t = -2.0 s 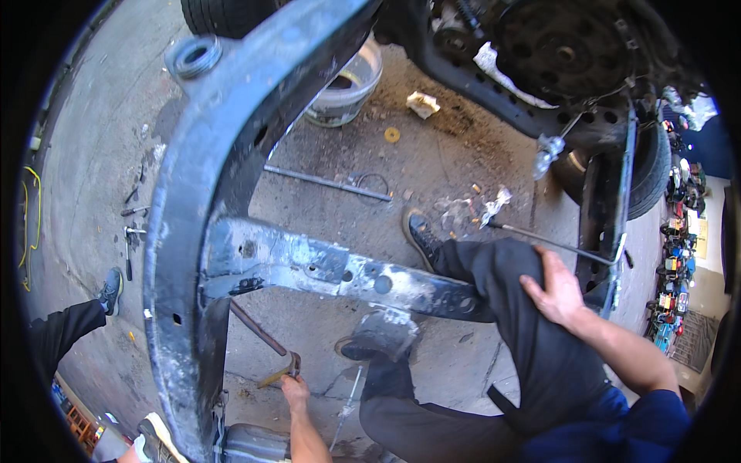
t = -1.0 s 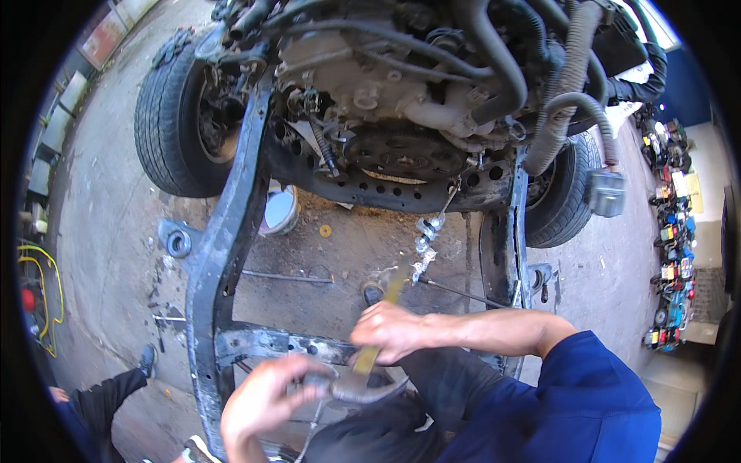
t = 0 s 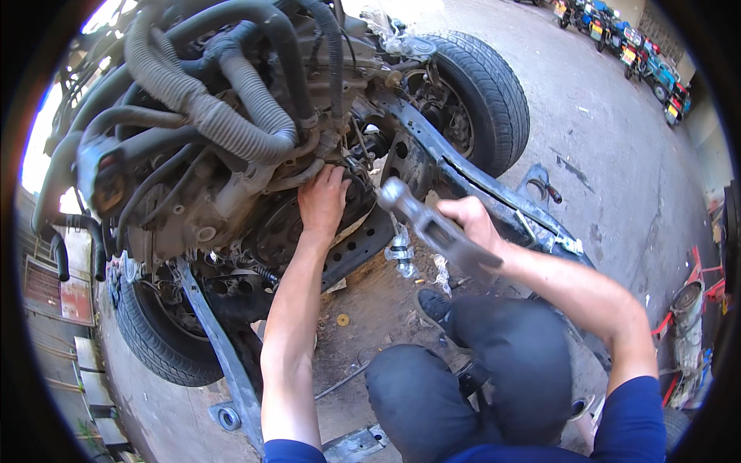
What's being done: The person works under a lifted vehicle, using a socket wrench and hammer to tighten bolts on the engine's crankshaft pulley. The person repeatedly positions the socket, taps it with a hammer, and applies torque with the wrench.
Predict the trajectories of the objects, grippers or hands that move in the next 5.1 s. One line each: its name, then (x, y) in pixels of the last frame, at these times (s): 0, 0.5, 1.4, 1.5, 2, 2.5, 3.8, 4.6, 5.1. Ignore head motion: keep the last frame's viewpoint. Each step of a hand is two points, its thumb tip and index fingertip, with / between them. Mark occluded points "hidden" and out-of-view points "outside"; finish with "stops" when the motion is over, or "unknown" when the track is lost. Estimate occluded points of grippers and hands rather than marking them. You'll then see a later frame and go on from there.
claw hammer with yellowish handle: (446, 231) (387, 200) (379, 209) (378, 210) (381, 210) (379, 211) (376, 206) (377, 208) (390, 238)
right hand: (424, 239)/(442, 231) (382, 212)/(394, 201) (375, 217)/(387, 203) (375, 220)/(387, 204) (378, 222)/(390, 206) (376, 221)/(389, 206) (376, 217)/(389, 206) (375, 216)/(388, 204) (392, 250)/(399, 239)

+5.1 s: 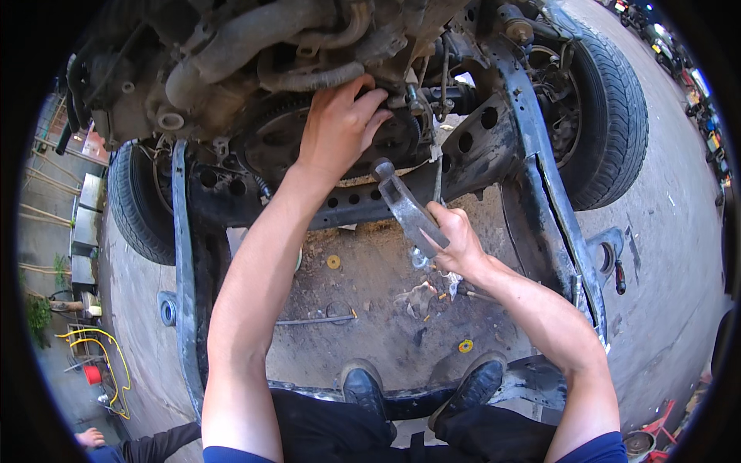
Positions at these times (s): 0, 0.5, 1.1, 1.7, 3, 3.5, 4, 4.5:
claw hammer with yellowish handle: (419, 218) (441, 180) (422, 184) (422, 159) (478, 147) (453, 140) (457, 143) (461, 144)
left hand: (383, 114)/(383, 93) (387, 112)/(385, 92) (372, 115)/(385, 95) (374, 113)/(381, 78) (394, 110)/(388, 97) stops
right hand: (413, 233)/(430, 225) (420, 194)/(429, 201) (411, 194)/(430, 192) (402, 176)/(433, 173) (479, 117)/(475, 162) (447, 110)/(459, 157) (447, 114)/(460, 159) (453, 110)/(462, 159)

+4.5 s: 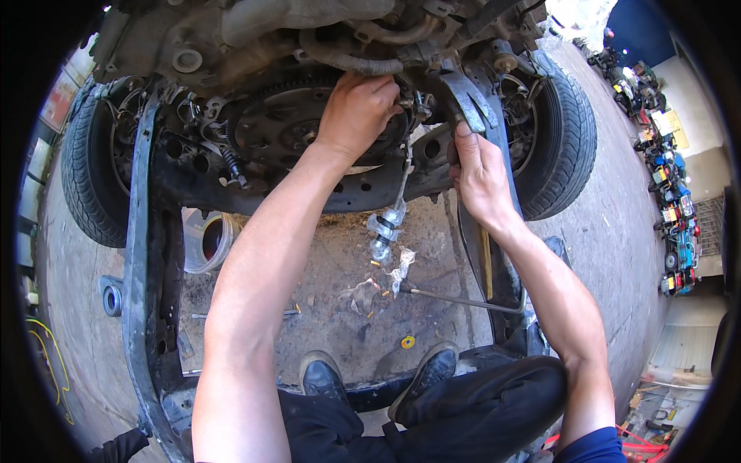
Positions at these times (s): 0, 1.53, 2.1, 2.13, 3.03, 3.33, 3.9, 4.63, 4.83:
claw hammer with yellowish handle: (471, 148) (597, 316) (531, 401) (531, 401) (542, 398) stops
long L-shaped socket wrench: (469, 301) (469, 301) (469, 301) (469, 301) (469, 301) (469, 301) (425, 290) (312, 309) (243, 325)
left hand: (396, 106)/(391, 96) (380, 102)/(382, 87) (368, 97)/(368, 81) (368, 96)/(368, 81) (371, 98)/(371, 83) (378, 101)/(383, 84) (424, 298)/(416, 295) (189, 268)/(216, 346) (33, 274)/(50, 337)
right hand: (461, 121)/(452, 161) (585, 320)/(585, 331) (530, 392)/(535, 398) (529, 392)/(535, 398) (529, 396)/(546, 387) (517, 345)/(535, 331) (417, 297)/(420, 298) (375, 319)/(371, 307) (429, 305)/(439, 293)

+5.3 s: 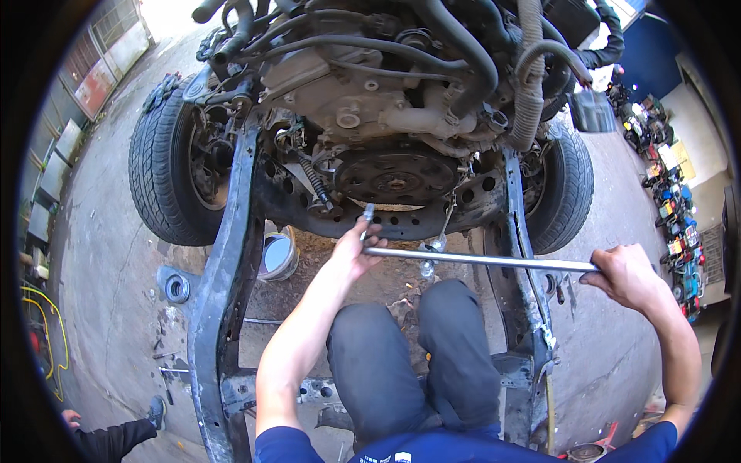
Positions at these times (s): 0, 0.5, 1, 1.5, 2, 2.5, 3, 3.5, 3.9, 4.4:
long L-shaped socket wrench: (475, 259) (491, 212) (495, 209) (475, 231) (468, 230) (484, 227) (485, 217) (487, 214) (488, 210) (498, 209)
left hand: (359, 217)/(377, 225) (381, 193)/(392, 200) (383, 194)/(391, 199) (384, 189)/(395, 202) (382, 192)/(391, 199) (385, 200)/(396, 210) (387, 200)/(400, 208) (388, 198)/(402, 207) (393, 198)/(403, 210) (396, 197)/(407, 210)
right hand: (586, 281)/(605, 271) (597, 204)/(613, 187) (605, 187)/(605, 183) (550, 234)/(560, 229) (541, 232)/(547, 230) (567, 225)/(581, 214) (575, 190)/(568, 176) (572, 191)/(587, 183) (571, 189)/(587, 180) (576, 187)/(592, 176)

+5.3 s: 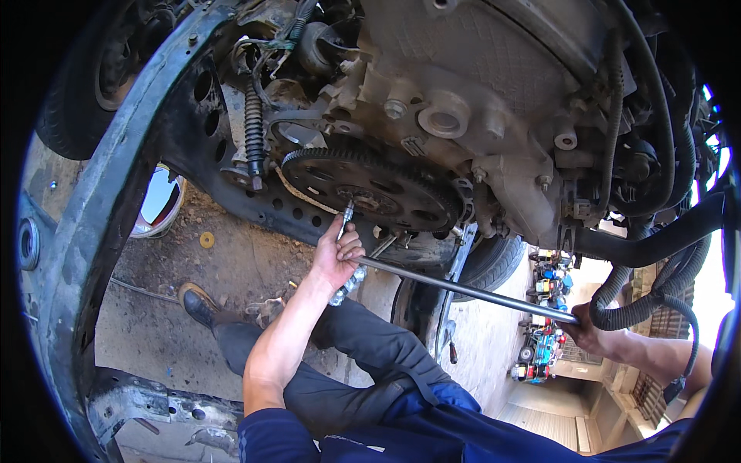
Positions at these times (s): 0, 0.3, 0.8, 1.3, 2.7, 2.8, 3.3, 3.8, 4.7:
long L-shaped socket wrench: (461, 288) (458, 287) (456, 286) (450, 286) (473, 312) (485, 307) (504, 304) (476, 293) (457, 288)
left hand: (338, 214)/(348, 227) (340, 212)/(347, 228) (342, 211)/(348, 228) (344, 214)/(348, 228) (359, 234)/(380, 237) (367, 226)/(389, 232) (372, 217)/(391, 225) (372, 216)/(389, 226) (373, 209)/(381, 232)
right hand: (565, 328)/(576, 329) (569, 325)/(578, 325) (561, 321)/(569, 320) (555, 323)/(566, 324) (590, 349)/(597, 345) (603, 350)/(612, 349) (632, 344)/(643, 343) (562, 327)/(567, 325) (536, 321)/(544, 322)

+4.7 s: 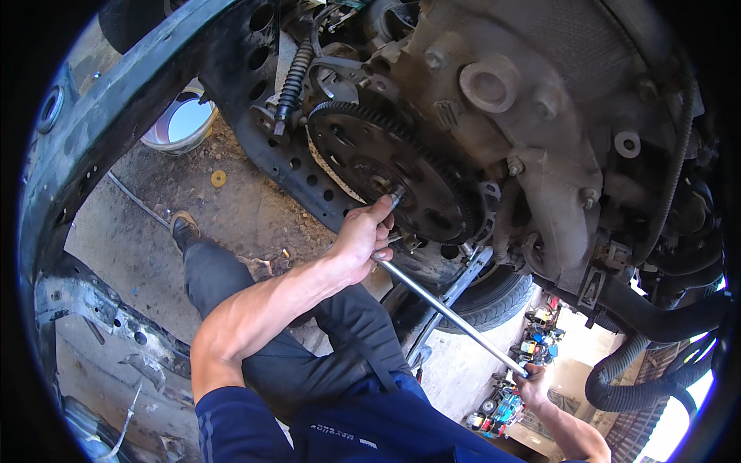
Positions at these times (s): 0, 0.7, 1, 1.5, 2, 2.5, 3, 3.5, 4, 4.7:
long L-shaped socket wrench: (447, 313) (446, 314) (431, 305) (443, 308) (441, 307) (437, 307) (432, 303) (428, 301) (463, 336) (453, 322)
left hand: (387, 195)/(388, 222) (384, 202)/(390, 233) (340, 185)/(354, 206) (354, 182)/(363, 201) (354, 182)/(356, 204) (353, 180)/(355, 203) (353, 178)/(352, 203) (351, 182)/(356, 206) (384, 214)/(392, 233) (387, 209)/(387, 233)
right hand: (514, 377)/(521, 381) (509, 373)/(517, 378) (533, 386)/(546, 386) (569, 413)/(586, 402) (535, 388)/(543, 392) (529, 382)/(538, 386) (514, 375)/(524, 378) (512, 377)/(522, 381) (569, 428)/(582, 433) (524, 381)/(533, 386)

